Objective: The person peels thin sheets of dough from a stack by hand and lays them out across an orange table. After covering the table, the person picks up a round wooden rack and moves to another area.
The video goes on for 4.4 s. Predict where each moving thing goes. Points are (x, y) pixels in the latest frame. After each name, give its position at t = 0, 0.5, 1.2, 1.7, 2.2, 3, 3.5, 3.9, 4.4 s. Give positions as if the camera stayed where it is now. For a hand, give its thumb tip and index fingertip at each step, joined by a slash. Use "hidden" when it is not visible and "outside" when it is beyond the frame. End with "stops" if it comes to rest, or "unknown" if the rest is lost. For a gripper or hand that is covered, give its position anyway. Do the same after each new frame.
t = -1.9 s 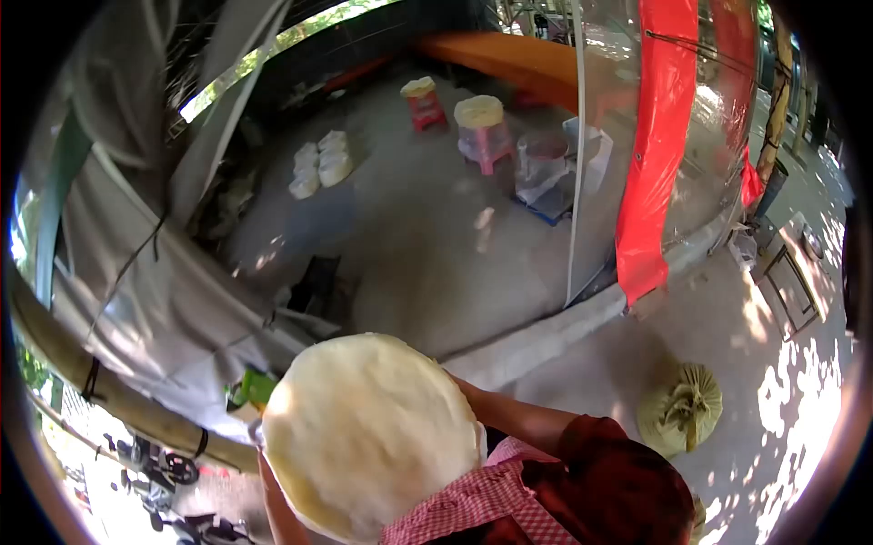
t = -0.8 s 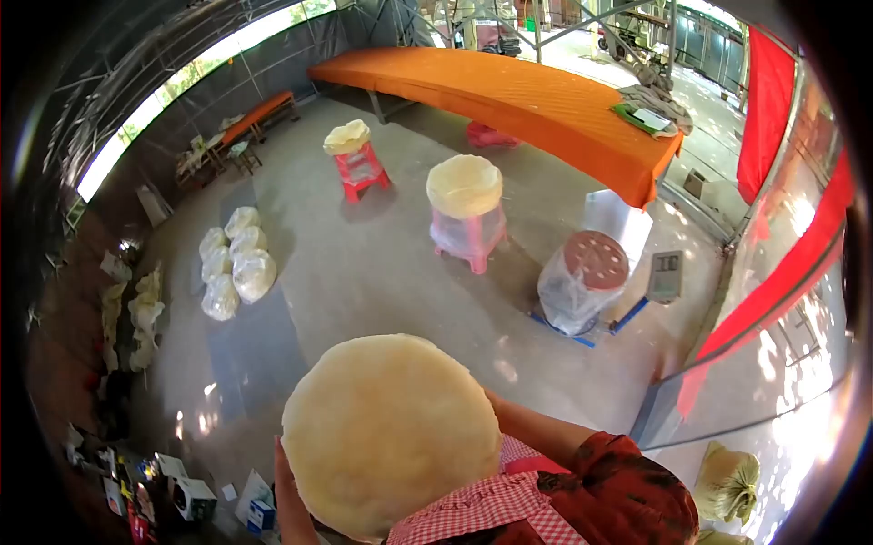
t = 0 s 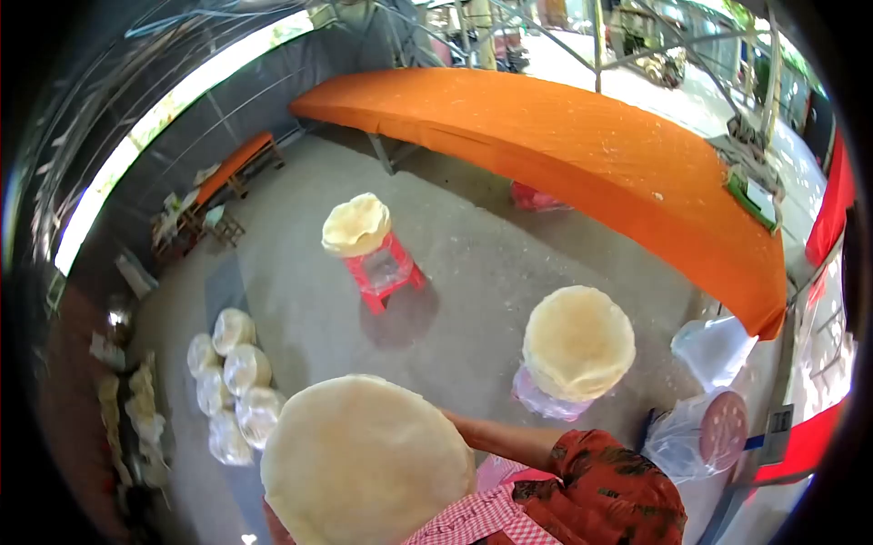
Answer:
stack of dough sheets on a round tray: (368, 463) (373, 218) (425, 92) (444, 108) (428, 91) (415, 84) (435, 91) (447, 91) (440, 86)
thin round dough sheet: hidden hidden hidden hidden hidden (456, 106) (454, 94) (627, 95) (668, 157)
left hand: (312, 463)/(332, 455) (331, 237)/(345, 240) (390, 99)/(395, 101) (403, 106)/(413, 111) (401, 113)/(407, 118) (406, 91)/(409, 91) (413, 94)/(413, 93) stops
right hand: (415, 402)/(396, 416) (407, 168)/(395, 184) (444, 67)/(442, 76) (465, 71)/(470, 78) (415, 95)/(417, 86) (421, 87)/(424, 88) (455, 75)/(457, 76) (582, 66)/(585, 69) (457, 90)/(459, 87)

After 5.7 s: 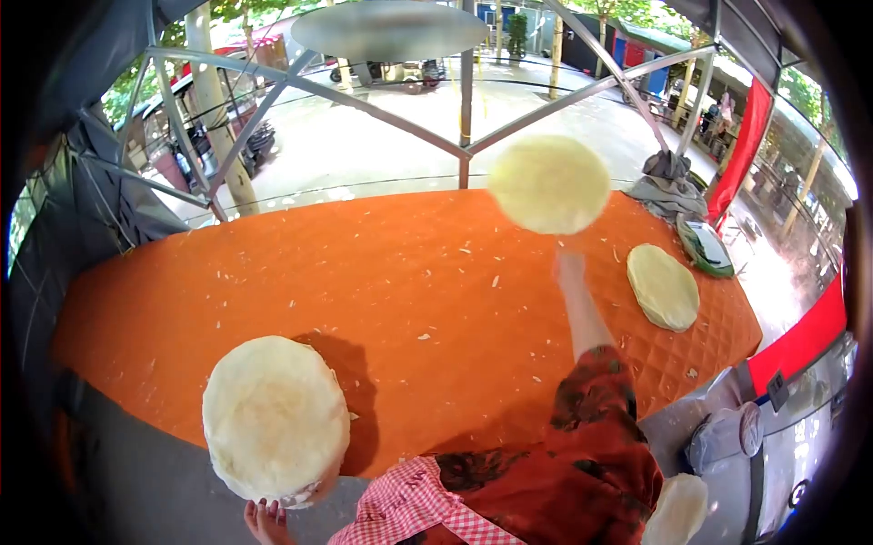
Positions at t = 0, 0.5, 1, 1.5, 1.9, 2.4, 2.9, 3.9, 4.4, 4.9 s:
stack of dough sheets on a round tray: (276, 421) (252, 435) (232, 454) (234, 451) (243, 445) (251, 435) (257, 434) (231, 449) (260, 432) (238, 439)
thin round dough sheet: (548, 184) (578, 218) stops
thin round dough sheet: hidden (247, 428) (244, 432) (250, 428) (253, 424) (260, 417) (521, 291) (586, 338) stops
thin round dough sheet: hidden hidden hidden hidden hidden hidden (257, 426) (260, 419) (285, 309) (457, 244)
right hand: (549, 254)/(550, 262) (282, 486)/(267, 462) (271, 486)/(269, 473) (272, 486)/(270, 476) (267, 483)/(269, 474) (263, 467)/(267, 462) (553, 359)/(548, 354) (282, 486)/(274, 472) (321, 289)/(325, 292) (316, 453)/(308, 429)

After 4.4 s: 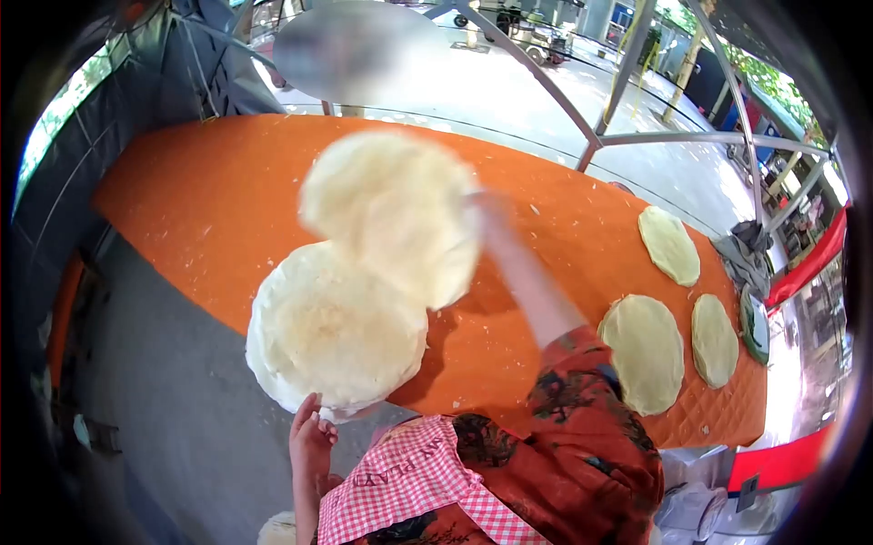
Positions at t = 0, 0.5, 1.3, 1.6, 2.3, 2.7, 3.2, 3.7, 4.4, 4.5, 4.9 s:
stack of dough sheets on a round tray: (337, 331) (313, 332) (332, 331) (337, 328) (311, 313) (250, 281) (218, 258) (187, 255) (179, 256) (182, 254) (209, 252)
thin round dough sheet: (393, 215) (567, 220) stops
thin round dough sheet: (341, 324) (341, 324) (503, 211) (554, 320) stops
thin round dough sheet: hidden hidden (344, 320) (344, 320) (329, 307) (273, 278) (230, 255) (203, 251) (219, 250) (222, 249) (264, 192)
left hand: (314, 416)/(313, 397) (303, 406)/(310, 391) (266, 411)/(283, 411) (257, 391)/(277, 388) (239, 350)/(246, 351) (202, 313)/(209, 312) (184, 312)/(188, 313) (165, 306)/(170, 304) (162, 297)/(167, 290) (165, 299)/(168, 289) (180, 305)/(182, 292)
right hand: (467, 207)/(467, 213) (395, 371)/(393, 343) (545, 266)/(544, 249) (484, 422)/(480, 428) (382, 359)/(363, 349) (280, 320)/(274, 314) (253, 280)/(247, 284) (226, 278)/(233, 276) (185, 283)/(190, 280) (187, 280)/(192, 280) (259, 175)/(259, 177)

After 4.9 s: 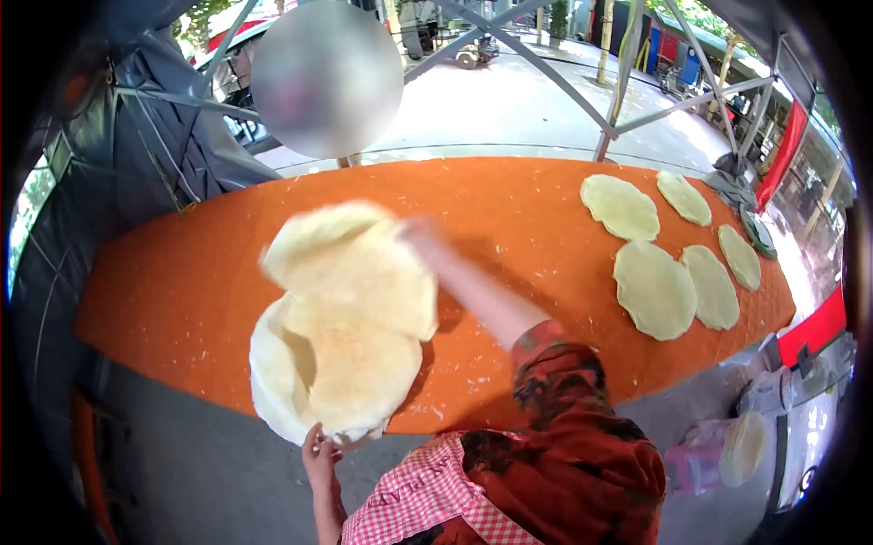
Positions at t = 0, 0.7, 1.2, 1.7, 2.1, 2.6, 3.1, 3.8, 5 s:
stack of dough sheets on a round tray: (336, 361) (317, 369) (288, 387) (287, 387) (324, 366) (303, 373) (305, 369) (326, 366) (212, 377)
thin round dough sheet: (355, 266) (521, 208) stops
thin round dough sheet: hidden (333, 358) (314, 363) (318, 361) (341, 341) (548, 318) stops
thin round dough sheet: hidden hidden hidden hidden hidden (313, 366) (322, 347) (411, 212) (411, 212)
thin round dough sheet: hidden hidden hidden hidden hidden hidden hidden (329, 361) (227, 367)
left hand: (329, 442)/(318, 425) (313, 439)/(300, 429) (287, 443)/(279, 425) (290, 436)/(295, 427) (307, 421)/(304, 431) (301, 419)/(300, 427) (285, 435)/(285, 429) (273, 438)/(290, 434) (201, 423)/(202, 415)
right hand: (400, 242)/(398, 245) (325, 371)/(328, 366) (318, 436)/(300, 408) (315, 413)/(314, 403) (336, 357)/(337, 358) (531, 376)/(540, 368) (338, 379)/(340, 378) (442, 311)/(438, 324) (203, 419)/(200, 402)

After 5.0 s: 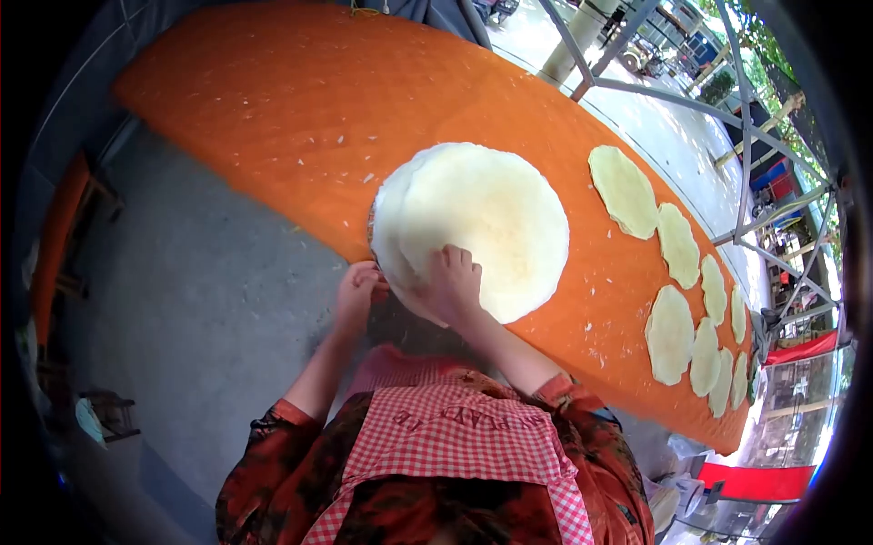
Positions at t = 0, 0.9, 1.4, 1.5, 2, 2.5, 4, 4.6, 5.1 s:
stack of dough sheets on a round tray: (469, 234) (477, 240) (480, 236) (476, 233) (477, 227) (500, 227) (459, 218) (426, 181) (312, 135)
thin round dough sheet: (484, 232) (635, 248) (624, 305) stops
thin round dough sheet: hidden (489, 238) (489, 232) (487, 229) (482, 219) (535, 138) (557, 135) stops
thin round dough sheet: hidden hidden hidden hidden hidden (506, 229) (484, 221) (443, 175) (407, 130)
left hand: (372, 277)/(372, 264) (423, 267)/(410, 269) (427, 250)/(432, 249) (421, 251)/(430, 248) (444, 271)/(434, 252) (452, 263)/(448, 261) (378, 237)/(390, 241) (348, 135)/(352, 143) (264, 106)/(264, 116)
right hand: (425, 284)/(441, 260) (679, 307)/(672, 306) (450, 296)/(467, 265) (449, 289)/(461, 264) (475, 268)/(481, 272) (600, 88)/(601, 83) (471, 250)/(470, 241) (406, 140)/(409, 144) (434, 76)/(434, 82)

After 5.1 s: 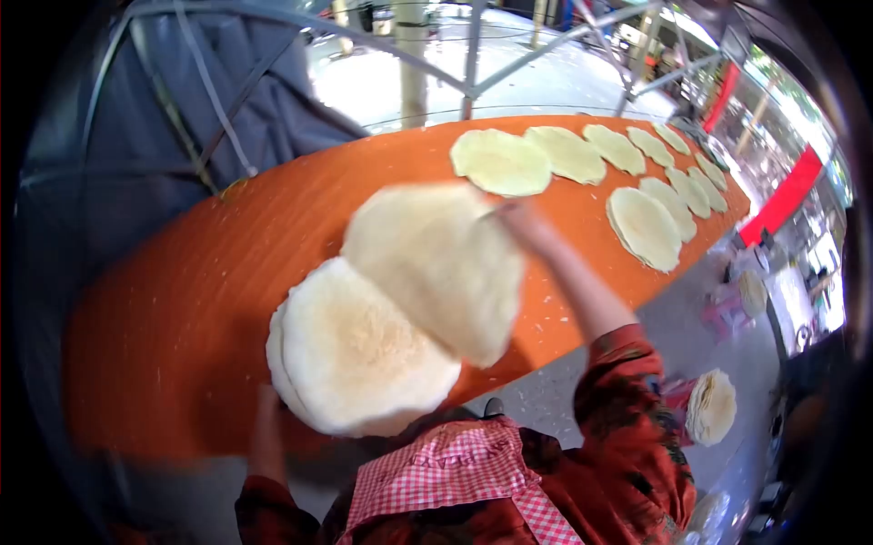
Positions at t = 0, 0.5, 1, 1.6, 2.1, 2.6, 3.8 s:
stack of dough sheets on a round tray: (362, 349) (336, 357) (324, 357) (319, 360) (330, 358) (346, 353) (334, 359)
thin round dough sheet: (439, 270) (551, 247) stops
thin round dough sheet: (371, 347) (361, 353) (368, 345) (361, 348) (369, 264) (425, 214) (423, 220)
left hand: (286, 368)/(294, 374) (296, 390)/(282, 382) (302, 382)/(297, 384) (302, 378)/(290, 370) (261, 395)/(252, 391) (284, 425)/(295, 419) (263, 392)/(286, 400)
right hand: (497, 219)/(494, 223) (410, 342)/(407, 323) (327, 439)/(312, 393) (319, 436)/(316, 389) (365, 224)/(361, 209) (470, 230)/(470, 220) (413, 401)/(401, 409)

